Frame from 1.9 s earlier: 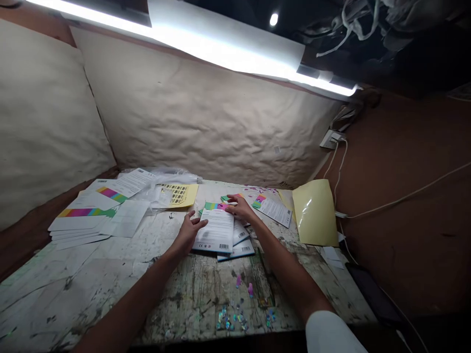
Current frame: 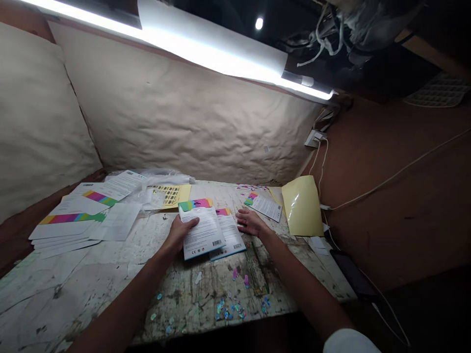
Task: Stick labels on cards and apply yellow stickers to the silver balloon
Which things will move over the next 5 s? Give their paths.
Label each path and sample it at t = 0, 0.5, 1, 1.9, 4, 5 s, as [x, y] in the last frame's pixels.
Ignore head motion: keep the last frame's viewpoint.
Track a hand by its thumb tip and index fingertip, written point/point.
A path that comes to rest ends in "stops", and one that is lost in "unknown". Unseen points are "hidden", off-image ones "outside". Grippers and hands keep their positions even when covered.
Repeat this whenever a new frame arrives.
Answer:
stack of white cards with rainbow tops: [200, 229] [203, 227] [204, 230] [215, 218] [217, 244] [208, 233]
long white paper strip: hidden hidden hidden hidden [175, 176] [243, 225]
left hand: [200, 219]/[195, 213] [202, 217]/[196, 212] [203, 218]/[188, 206] [208, 229]/[197, 205] [216, 233]/[205, 215] [209, 221]/[199, 214]
right hand: [238, 214]/[239, 210] [234, 219]/[235, 213] [260, 202]/[265, 195] [224, 226]/[228, 211] [189, 174]/[188, 174] [276, 223]/[277, 225]

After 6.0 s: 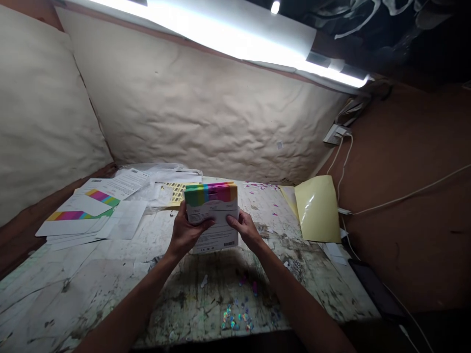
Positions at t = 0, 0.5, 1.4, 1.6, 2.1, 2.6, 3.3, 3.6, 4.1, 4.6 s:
stack of white cards with rainbow tops: [213, 217] [218, 221] [214, 218] [214, 218] [212, 218] [212, 220] [214, 219] [217, 219] [220, 219] [226, 214]
long white paper strip: [213, 209] [219, 219] [214, 216] [214, 216] [212, 217] [212, 223] [214, 221] [217, 221] [220, 220] [226, 211]
left hand: [215, 220]/[199, 203] [217, 228]/[212, 213] [215, 224]/[204, 208] [215, 225]/[207, 209] [212, 227]/[206, 215] [213, 230]/[208, 218] [216, 228]/[210, 217] [217, 228]/[212, 218] [218, 226]/[209, 208] [197, 216]/[209, 214]
right hand: [228, 218]/[222, 211] [225, 233]/[221, 223] [228, 222]/[230, 211] [229, 223]/[226, 216] [229, 226]/[225, 217] [224, 231]/[223, 219] [221, 234]/[219, 223] [222, 234]/[221, 223] [224, 232]/[223, 224] [236, 221]/[231, 212]

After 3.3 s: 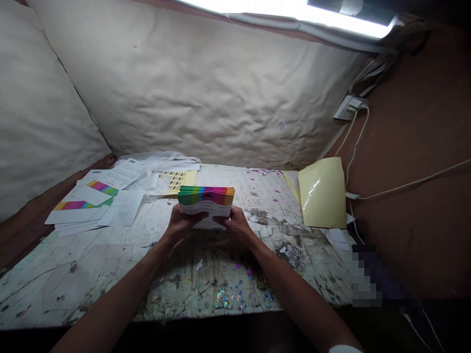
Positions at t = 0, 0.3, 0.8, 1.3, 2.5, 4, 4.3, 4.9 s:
stack of white cards with rainbow tops: [207, 207] [209, 207] [213, 206] [220, 202] [217, 206] stops
long white paper strip: [207, 209] [209, 209] [212, 207] [220, 199] [191, 205] [215, 212] stops
left hand: [208, 215]/[203, 205] [209, 215]/[205, 205] [209, 213]/[201, 196] [191, 204]/[204, 201] [200, 204]/[201, 194] [210, 212]/[209, 206] stops
right hand: [213, 221]/[213, 210] [214, 221]/[214, 211] [216, 219]/[216, 211] [227, 208]/[224, 199] [223, 212]/[221, 203] [219, 216]/[219, 205] [225, 212]/[220, 204] [222, 213]/[220, 205]

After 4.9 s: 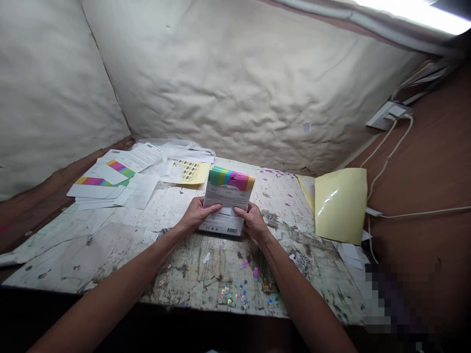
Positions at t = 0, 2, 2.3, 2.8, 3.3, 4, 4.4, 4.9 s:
stack of white cards with rainbow tops: [227, 202] [204, 193] [217, 203] stops
long white paper strip: [227, 209] [203, 190] [218, 197] hidden hidden hidden hidden [213, 202]
small white label sheet: hidden [219, 151] [246, 170] [224, 188] [224, 186] [230, 184] [227, 184] [233, 198]
left hand: [221, 207]/[221, 203] [199, 191]/[190, 166] [215, 203]/[219, 194] [217, 201]/[218, 199] [217, 202]/[219, 200] [216, 203]/[220, 197] [217, 203]/[220, 196] [213, 197]/[218, 196]
right hand: [236, 210]/[233, 202] [225, 154]/[222, 153] [254, 179]/[250, 175] [231, 197]/[230, 195] [215, 200]/[210, 197] [218, 197]/[216, 197] [221, 195]/[219, 196] [246, 194]/[248, 193]

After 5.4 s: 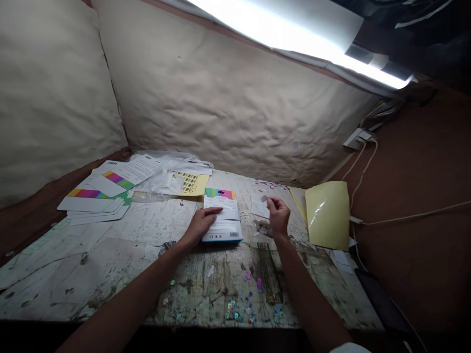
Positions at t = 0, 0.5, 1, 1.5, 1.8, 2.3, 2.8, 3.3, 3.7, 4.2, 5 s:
stack of white cards with rainbow tops: [222, 217] [219, 215] [224, 212] [222, 208] [225, 211] [225, 212] [228, 206] [227, 207] [227, 208] [227, 208] [231, 210]
long white paper strip: [224, 214] [218, 211] [225, 210] [231, 206] [226, 209] [227, 213] stops
left hand: [215, 218]/[222, 210] [215, 217]/[223, 214] [219, 212]/[216, 192] [216, 208]/[204, 188] [220, 212]/[214, 194] [221, 214]/[216, 197] [222, 215]/[218, 199] [223, 216]/[217, 200] [222, 217]/[217, 203] [222, 216]/[220, 208] [224, 215]/[228, 209]
right hand: [270, 199]/[269, 200] [219, 223]/[213, 214] [243, 210]/[243, 203] [249, 207]/[243, 206] [244, 215]/[238, 209] [242, 218]/[236, 210] [239, 221]/[236, 208] [241, 220]/[235, 212] [235, 220]/[234, 210] [234, 221]/[233, 212] [239, 220]/[236, 210]

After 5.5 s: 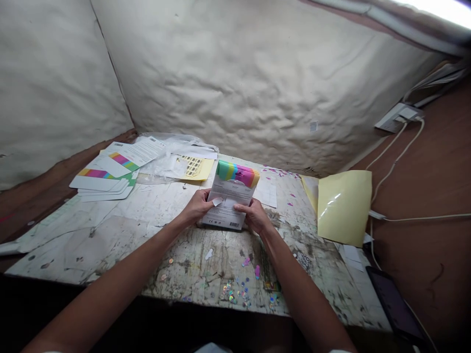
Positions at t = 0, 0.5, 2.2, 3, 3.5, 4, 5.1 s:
stack of white cards with rainbow tops: [230, 196] [231, 197] [229, 199] [228, 203] [226, 193] [216, 194] [231, 191]
long white paper strip: [227, 203] [228, 203] [227, 203] [228, 201] [226, 194] [214, 191] [229, 192]
left hand: [223, 202]/[225, 196] [225, 201]/[226, 196] [228, 205]/[224, 195] [224, 200]/[225, 198] [218, 191]/[216, 184] [207, 183]/[228, 191] [216, 193]/[217, 185]

